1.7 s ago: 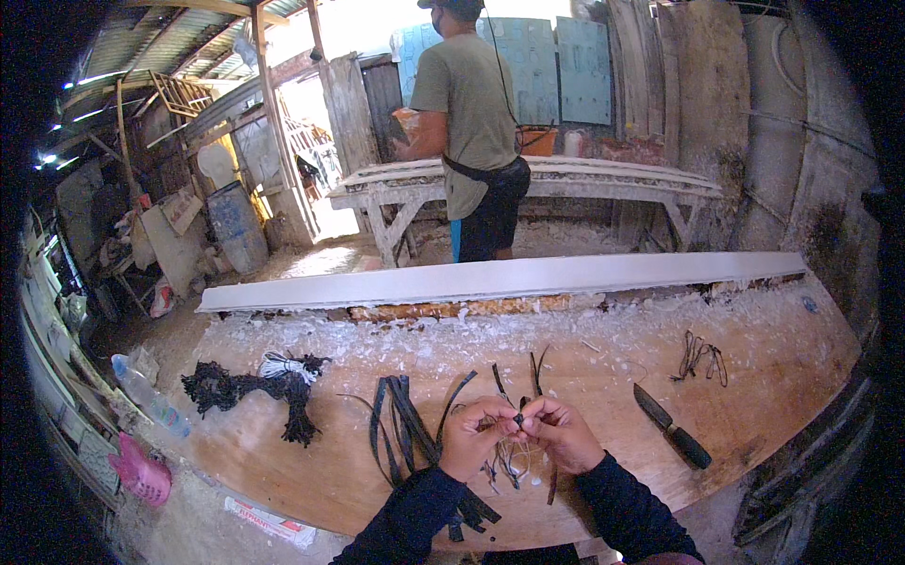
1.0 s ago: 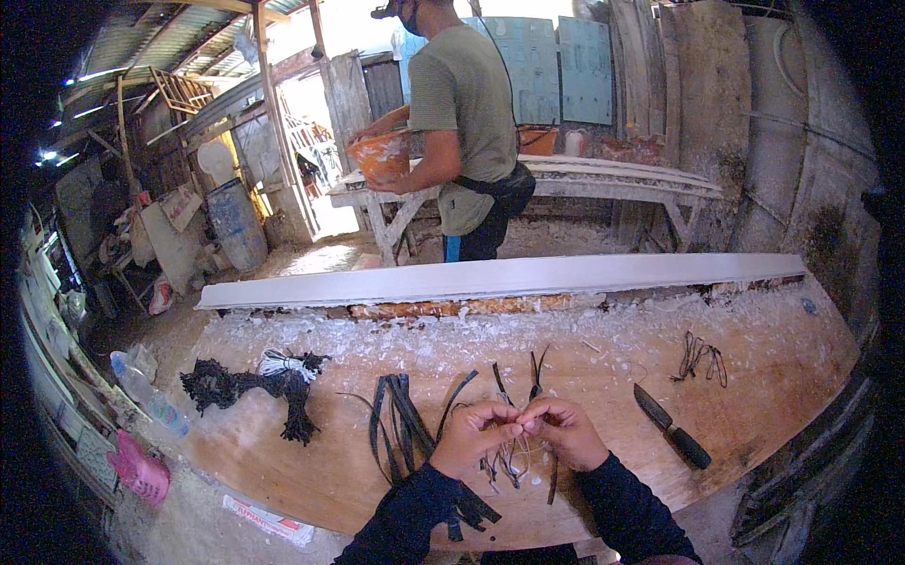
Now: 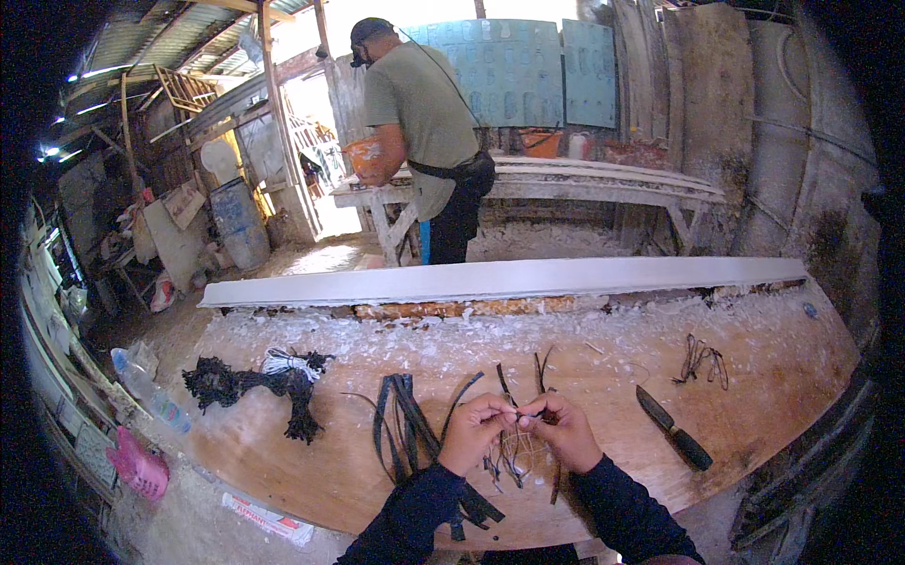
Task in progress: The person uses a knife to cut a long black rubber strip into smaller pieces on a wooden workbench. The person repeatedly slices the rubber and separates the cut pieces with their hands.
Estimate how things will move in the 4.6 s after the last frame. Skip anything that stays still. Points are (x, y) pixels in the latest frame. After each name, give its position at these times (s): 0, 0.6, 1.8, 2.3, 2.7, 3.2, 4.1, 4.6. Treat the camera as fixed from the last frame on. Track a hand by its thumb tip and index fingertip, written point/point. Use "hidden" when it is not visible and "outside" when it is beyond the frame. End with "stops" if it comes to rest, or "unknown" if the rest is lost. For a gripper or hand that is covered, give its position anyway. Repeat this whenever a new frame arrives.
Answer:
left hand: (511, 415)/(511, 415) (516, 421)/(514, 416) (508, 413)/(509, 412) (494, 402)/(494, 408) (517, 424)/(518, 411) (508, 425)/(509, 416) (504, 423)/(506, 412) (501, 421)/(502, 412)

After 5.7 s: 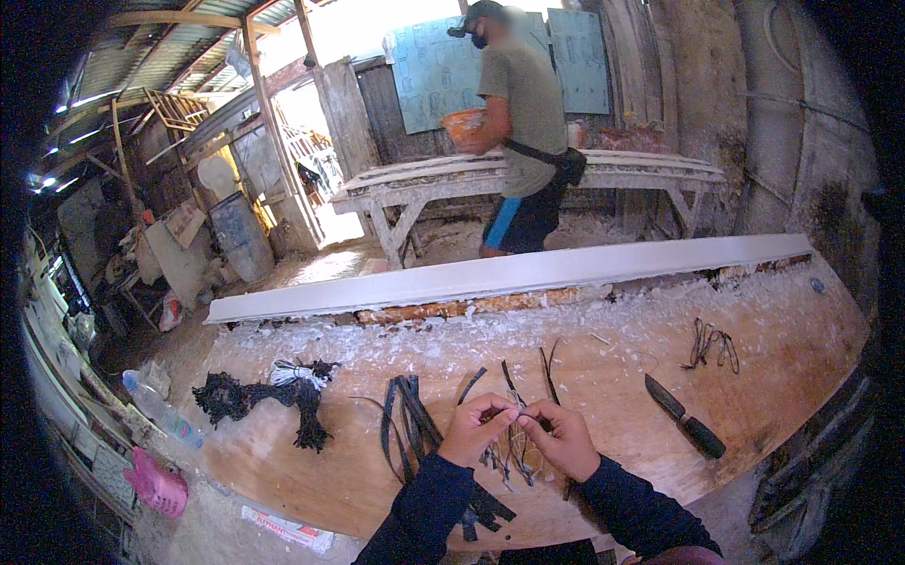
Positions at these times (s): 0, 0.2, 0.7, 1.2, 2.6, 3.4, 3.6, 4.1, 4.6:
black rubber strip: (534, 420) (534, 421) (535, 427) (536, 437) (538, 400) (526, 393) (519, 398) (521, 407) (547, 422)
left hand: (513, 412)/(515, 413) (515, 414)/(516, 414) (502, 420)/(505, 418) (495, 423)/(496, 421) (513, 411)/(518, 399) (500, 406)/(501, 394) (493, 402)/(493, 398) (504, 408)/(501, 410) (541, 461)/(534, 456)
right hand: (523, 421)/(523, 420) (524, 422)/(523, 420) (521, 430)/(521, 428) (518, 437)/(520, 438) (543, 406)/(540, 393) (553, 406)/(547, 386) (549, 410)/(538, 394) (538, 418)/(539, 405) (546, 402)/(546, 393)

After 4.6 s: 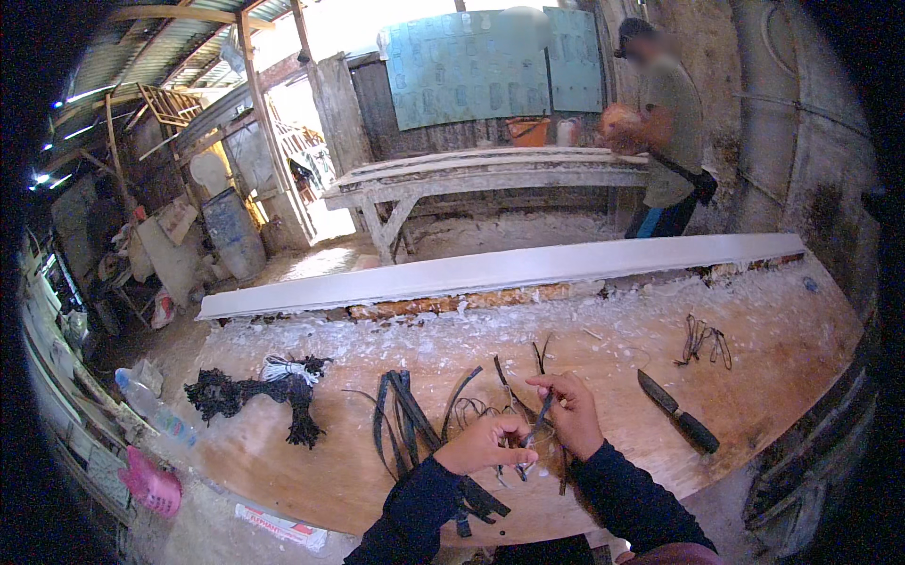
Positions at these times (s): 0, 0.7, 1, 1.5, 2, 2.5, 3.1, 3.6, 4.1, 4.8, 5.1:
black rubber strip: (540, 417) (493, 426) (517, 405) (538, 417) (494, 416) (513, 406) (538, 415) (492, 419) (517, 399) (539, 408) (517, 399)
left hand: (535, 456)/(527, 452) (473, 391)/(470, 388) (503, 414)/(501, 411) (536, 448)/(522, 443) (472, 392)/(467, 388) (487, 402)/(483, 397) (534, 444)/(520, 441) (469, 392)/(465, 389) (498, 411)/(498, 408) (536, 439)/(523, 444) (485, 395)/(476, 401)
right hand: (539, 397)/(539, 388) (511, 446)/(497, 441) (523, 432)/(530, 426) (553, 395)/(548, 386) (511, 438)/(507, 432) (522, 431)/(530, 425) (546, 391)/(539, 382) (511, 440)/(503, 434) (525, 421)/(536, 415) (545, 387)/(546, 384) (531, 408)/(533, 406)

